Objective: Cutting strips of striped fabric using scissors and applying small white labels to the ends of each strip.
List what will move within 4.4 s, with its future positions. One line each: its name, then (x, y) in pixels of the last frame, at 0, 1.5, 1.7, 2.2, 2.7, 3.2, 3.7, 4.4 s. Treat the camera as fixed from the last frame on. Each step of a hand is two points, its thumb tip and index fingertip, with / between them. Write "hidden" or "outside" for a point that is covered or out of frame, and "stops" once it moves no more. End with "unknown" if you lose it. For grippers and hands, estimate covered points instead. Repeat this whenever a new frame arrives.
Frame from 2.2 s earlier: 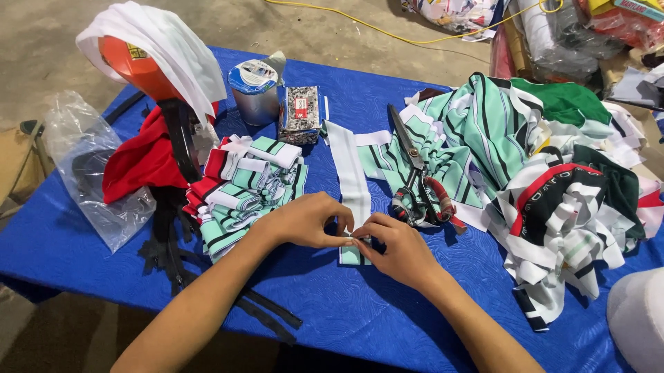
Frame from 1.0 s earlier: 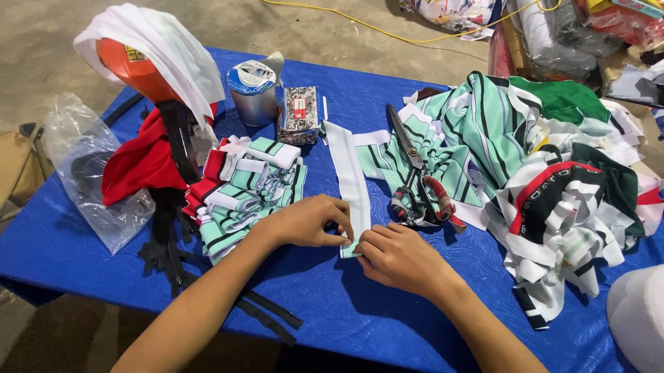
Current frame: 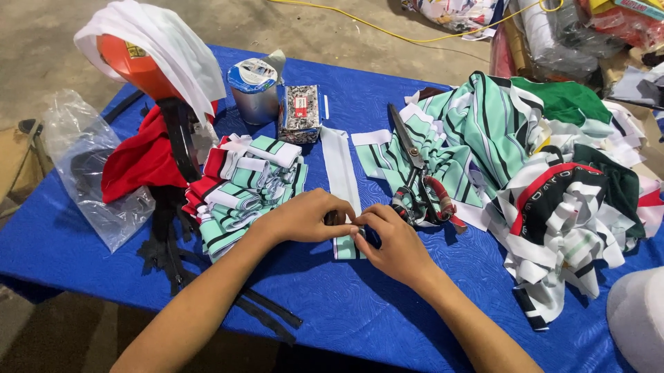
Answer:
left hand: (357, 230)/(355, 226) (344, 252)/(348, 251) (348, 243)/(350, 236) (358, 221)/(350, 224) (344, 262)/(356, 245) (342, 251)/(342, 242) (337, 250)/(335, 242) (340, 248)/(337, 244)
right hand: (354, 232)/(355, 226) (356, 261)/(365, 258) (357, 273)/(365, 270) (351, 249)/(355, 247) (354, 246)/(353, 246) (353, 254)/(351, 251) (351, 251)/(356, 239) (350, 274)/(357, 265)

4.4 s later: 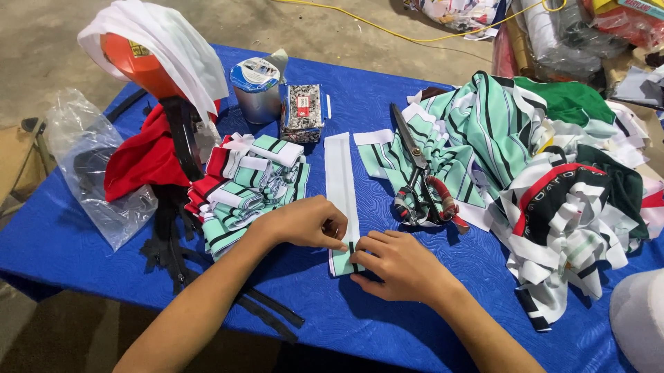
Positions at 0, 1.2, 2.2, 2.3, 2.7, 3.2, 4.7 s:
mint striped fabric strip: (343, 204) (345, 204) (345, 204) (345, 205) (346, 209) (347, 205) (345, 225)
left hand: (342, 247)/(339, 243) (362, 224)/(350, 244) (347, 250)/(344, 234) (345, 247)/(339, 233) (338, 248)/(335, 228) (342, 246)/(341, 238) (345, 236)/(341, 232)
right hand: (352, 273)/(359, 264) (354, 249)/(356, 245) (353, 244)/(355, 239) (353, 242)/(355, 238) (351, 252)/(356, 237) (349, 258)/(357, 257) (349, 254)/(352, 242)

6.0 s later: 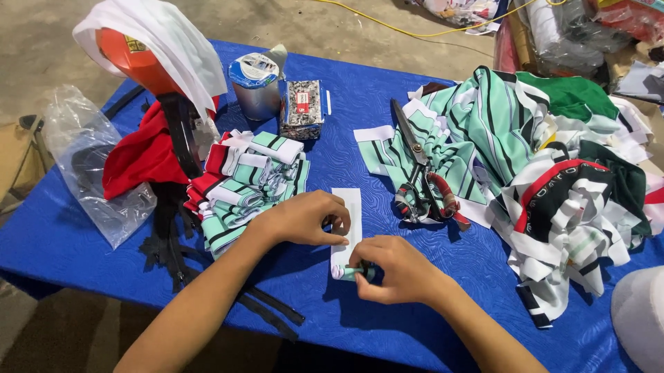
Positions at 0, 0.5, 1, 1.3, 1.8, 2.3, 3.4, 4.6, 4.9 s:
mint striped fabric strip: (347, 236) (342, 236) (340, 248) (338, 247) (340, 246) (339, 248) (340, 247) (341, 241) (338, 262)
left hand: (346, 242)/(344, 234) (356, 213)/(351, 239) (352, 232)/(354, 232) (353, 232)/(343, 226) (340, 240)/(338, 234) (352, 235)/(348, 242) (355, 228)/(349, 226) (344, 229)/(338, 232) (347, 235)/(341, 233)
right hand: (354, 275)/(358, 271) (348, 250)/(351, 246) (349, 247)/(355, 243) (346, 246)/(352, 241) (347, 274)/(354, 260) (349, 265)/(357, 260) (347, 244)/(352, 229) (348, 256)/(355, 255) (349, 269)/(355, 263)

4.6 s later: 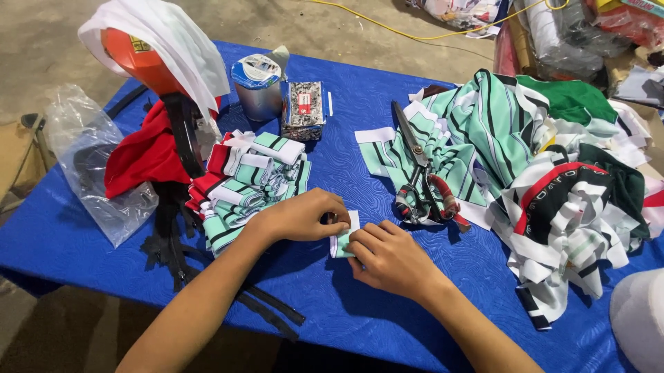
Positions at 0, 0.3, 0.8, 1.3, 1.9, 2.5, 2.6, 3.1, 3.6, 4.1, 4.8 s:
mint striped fabric strip: (342, 240) (339, 261) (337, 257) (340, 256) (342, 251) (309, 175) (268, 175) hidden hidden hidden hidden
large black tailor's scissors: (422, 164) (422, 164) (422, 164) (422, 164) (422, 164) (422, 164) (422, 164) (422, 164) (430, 170) (435, 170) (439, 155)
mint striped fabric panel with white edges: (408, 154) (408, 154) (408, 154) (408, 154) (408, 154) (408, 154) (408, 154) (408, 154) (408, 154) (410, 155) (394, 139)
left hand: (346, 229)/(339, 232) (348, 235)/(343, 233) (349, 221)/(344, 231) (340, 249)/(337, 235) (342, 247)/(348, 237) (367, 217)/(359, 219) (367, 215)/(360, 216) (369, 215)/(368, 209) (399, 190)/(395, 170) (398, 159)/(377, 135) (392, 160)/(377, 132)
right hand: (350, 256)/(357, 255) (350, 269)/(356, 263) (345, 248)/(346, 244) (346, 254)/(350, 240) (352, 252)/(356, 242) (316, 183)/(319, 173) (277, 181)/(282, 167) (244, 219)/(245, 191) (419, 206)/(441, 197) (430, 184)/(435, 200) (497, 192)/(444, 187)

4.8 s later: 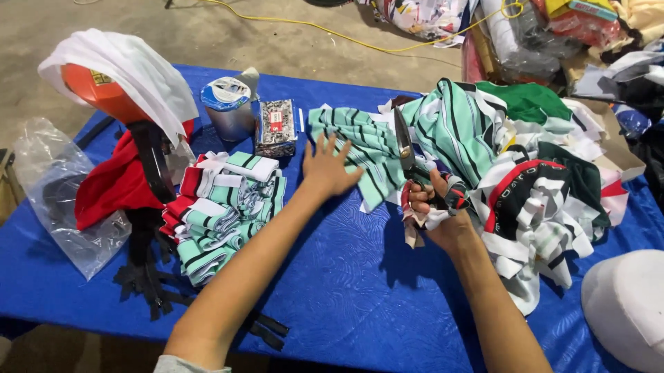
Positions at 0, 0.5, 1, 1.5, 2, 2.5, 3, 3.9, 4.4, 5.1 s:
large black tailor's scissors: (408, 161) (401, 162) (412, 161) (417, 162) (377, 173) (396, 172) (398, 173) (403, 199) (397, 193) (397, 181)
mint striped fabric panel with white edges: (363, 148) (361, 141) (359, 152) (361, 150) (351, 154) (354, 157) (353, 165) (348, 146) (344, 162) (349, 163)
left hand: (363, 168)/(348, 143) (381, 184)/(369, 154) (351, 188)/(351, 190) (366, 213)/(373, 189) (354, 183)/(352, 196) (353, 195)/(353, 195) (368, 212)/(362, 182) (330, 172)/(330, 170) (338, 176)/(345, 180) (361, 194)/(363, 209)
right hand: (463, 192)/(415, 192) (430, 172)/(400, 192) (443, 169)/(403, 189) (433, 166)/(400, 187) (413, 179)/(384, 204) (405, 181)/(386, 203) (407, 176)/(390, 203) (413, 242)/(416, 241) (423, 207)/(413, 232) (377, 195)/(378, 213)

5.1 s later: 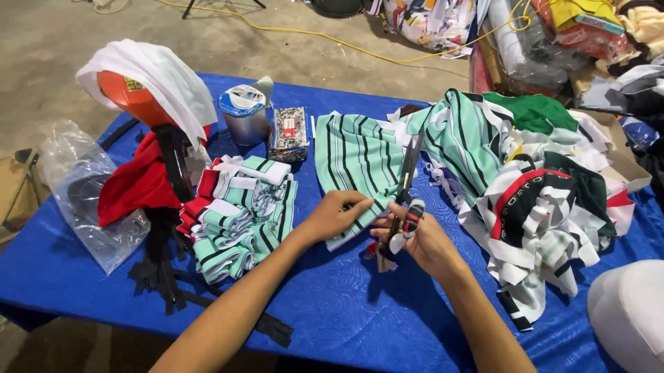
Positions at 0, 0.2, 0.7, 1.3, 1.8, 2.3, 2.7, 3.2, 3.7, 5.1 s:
large black tailor's scissors: (405, 189) (404, 192) (405, 196) (416, 190) (408, 190) (420, 198) (413, 220) (410, 216) (404, 212) (388, 208)
mint striped fabric panel with white edges: (359, 171) (360, 175) (362, 174) (358, 168) (358, 169) (356, 157) (355, 152) (359, 153) (357, 153) (360, 159)
left hand: (370, 201)/(371, 216) (370, 222)/(382, 215) (350, 182)/(352, 181) (362, 220)/(365, 203) (365, 228)/(362, 217) (345, 182)/(347, 184) (344, 163)/(347, 165) (352, 173)/(352, 172) (364, 183)/(362, 180) (351, 185)/(344, 180)
right hand: (385, 202)/(385, 220) (385, 209)/(389, 222) (387, 217)/(392, 226) (394, 210)/(396, 219) (435, 204)/(415, 217) (480, 199)/(443, 239) (477, 227)/(451, 264) (470, 221)/(446, 265) (457, 219)/(432, 258) (406, 224)/(387, 257)

